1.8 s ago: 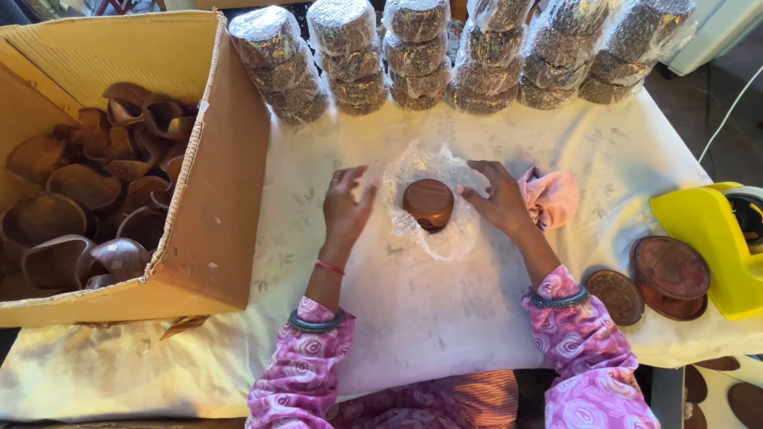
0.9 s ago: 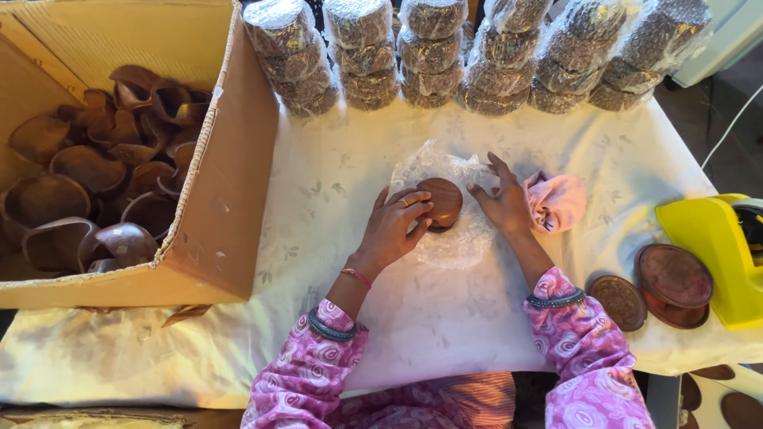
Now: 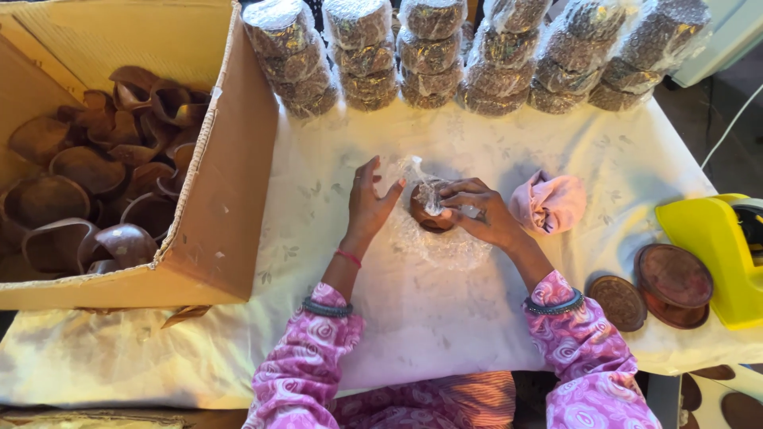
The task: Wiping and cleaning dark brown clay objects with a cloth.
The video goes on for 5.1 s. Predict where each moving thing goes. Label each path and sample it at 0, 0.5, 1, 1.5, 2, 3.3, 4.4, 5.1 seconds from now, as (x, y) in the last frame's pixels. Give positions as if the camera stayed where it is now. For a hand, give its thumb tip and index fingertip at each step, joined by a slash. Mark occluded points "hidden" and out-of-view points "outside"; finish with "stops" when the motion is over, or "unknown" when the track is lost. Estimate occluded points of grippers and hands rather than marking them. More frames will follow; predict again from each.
clear bubble wrap sheet: (439, 214) (443, 218) (449, 218) (450, 219) (452, 219) (455, 204) (451, 203) (446, 202)
left hand: (402, 182)/(378, 159) (432, 195)/(435, 184) (443, 212)/(439, 196) (438, 215)/(442, 198) (439, 213)/(443, 194) (447, 218)/(441, 206) stops
right hand: (446, 216)/(444, 205) (450, 216)/(447, 204) (450, 215)/(445, 191) (483, 230)/(474, 206) (493, 257)/(487, 223) (487, 211)/(478, 191) (475, 198)/(474, 185) (468, 198)/(467, 192)

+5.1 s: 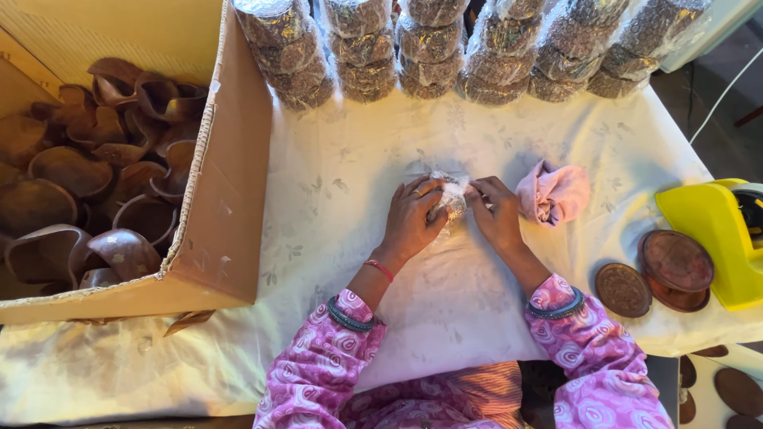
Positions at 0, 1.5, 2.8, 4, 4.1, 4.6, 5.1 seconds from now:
clear bubble wrap sheet: (448, 195) (437, 202) (429, 202) (430, 196) (432, 196) (435, 196) (443, 195)
left hand: (447, 211)/(442, 200) (448, 212)/(445, 190) (412, 244)/(397, 189) (406, 167)/(396, 160) (408, 201)/(384, 172) (416, 184)/(414, 181) (436, 199)/(431, 186)
right hand: (470, 191)/(468, 184) (445, 178)/(438, 161) (442, 183)/(435, 171) (440, 193)/(435, 181) (442, 193)/(437, 181) (443, 194)/(438, 179) (446, 196)/(435, 165)

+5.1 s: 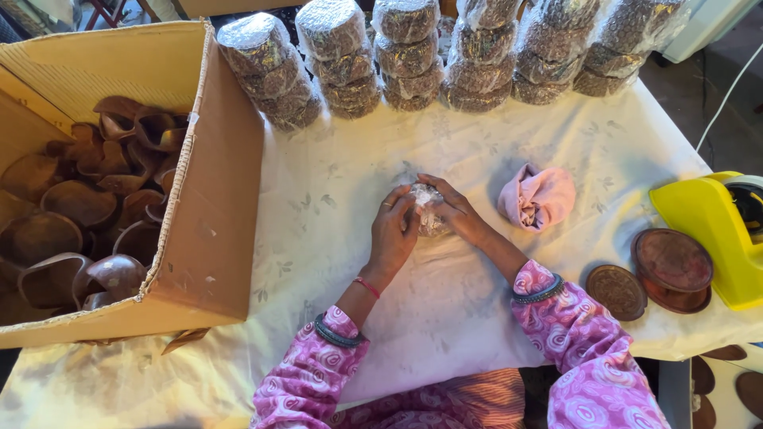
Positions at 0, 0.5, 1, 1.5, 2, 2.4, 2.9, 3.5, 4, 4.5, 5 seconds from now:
left hand: (418, 211)/(414, 199) (438, 223)/(393, 180) (417, 224)/(410, 180) (414, 224)/(420, 190) (419, 223)/(392, 172) (426, 220)/(392, 182) (419, 216)/(409, 192) (415, 212)/(410, 195) (420, 214)/(414, 196) (420, 215)/(415, 195) (435, 232)/(426, 208)
right hand: (431, 207)/(420, 177) (427, 197)/(421, 178) (424, 202)/(424, 182) (443, 229)/(429, 189) (431, 224)/(422, 180) (429, 223)/(417, 202) (428, 223)/(414, 193) (432, 219)/(423, 189) (432, 209)/(426, 185) (454, 228)/(440, 186) (442, 223)/(433, 194)

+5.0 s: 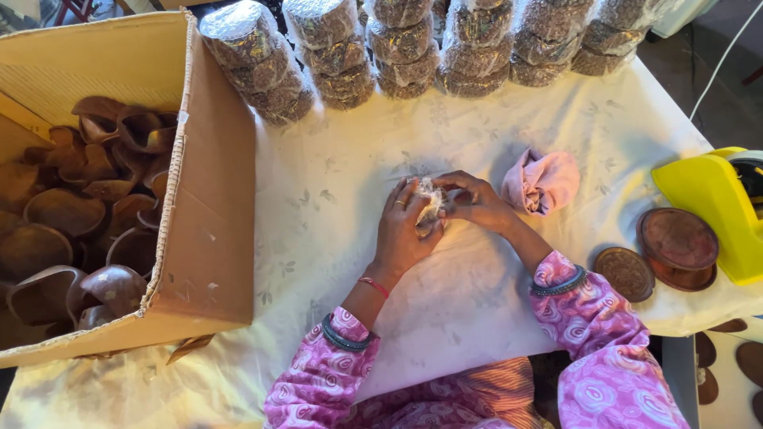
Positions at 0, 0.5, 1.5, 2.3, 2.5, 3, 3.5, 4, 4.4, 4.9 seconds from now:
strip of clear tape: hidden hidden outside outside outside (624, 216) (465, 188) (428, 181) (425, 183) (434, 182)
right hand: (445, 214)/(434, 185) (479, 233)/(475, 212) outside outside outside outside (480, 189)/(480, 194) (429, 176)/(436, 183) (429, 183)/(439, 182) (437, 186)/(444, 179)

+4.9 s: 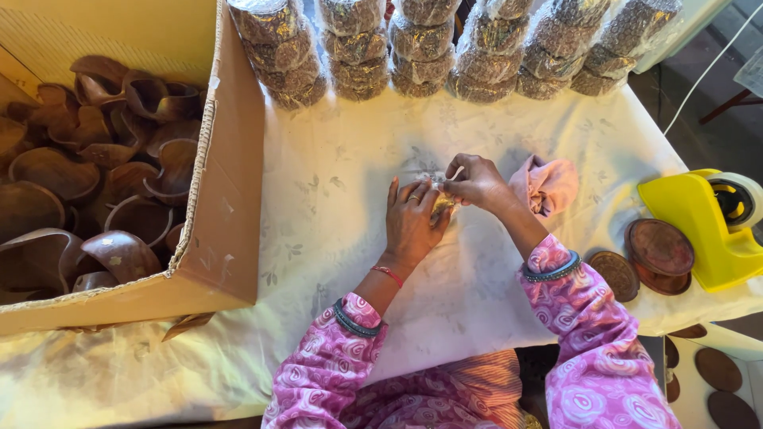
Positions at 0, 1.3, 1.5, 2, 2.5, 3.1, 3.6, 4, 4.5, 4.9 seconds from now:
strip of clear tape: hidden hidden outside outside outside (755, 271) (579, 244) (457, 204) (444, 195) (447, 194)
right hand: (443, 186)/(449, 180) (681, 234)/(680, 237) outside (741, 227)/(737, 232) outside outside/(755, 278) (595, 250)/(597, 242) (465, 218)/(465, 210) (450, 208)/(460, 201) (462, 202)/(460, 197)

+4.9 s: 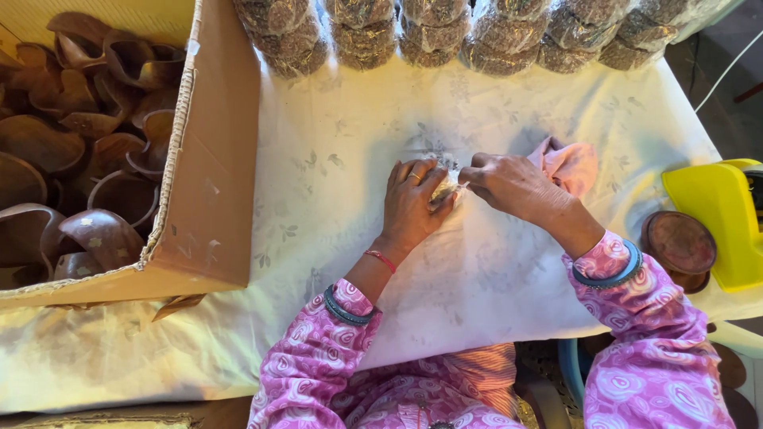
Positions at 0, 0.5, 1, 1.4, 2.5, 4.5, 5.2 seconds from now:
small brown clay pot: (436, 187) (438, 187) (437, 186) (438, 183) (433, 187) (442, 170) (445, 173)
clear bubble wrap sheet: (440, 185) (441, 183) (440, 183) (443, 179) (433, 183) (443, 166) (446, 169)
left hand: (454, 196)/(444, 172) (452, 197)/(445, 171) (452, 197)/(445, 170) (451, 197)/(443, 171) (416, 182)/(414, 161) unknown
right hand: (470, 188)/(468, 182) (462, 176)/(453, 163) (458, 170)/(456, 140) (452, 156)/(452, 153) (460, 175)/(457, 192) (472, 175)/(464, 153) (474, 177)/(466, 155)

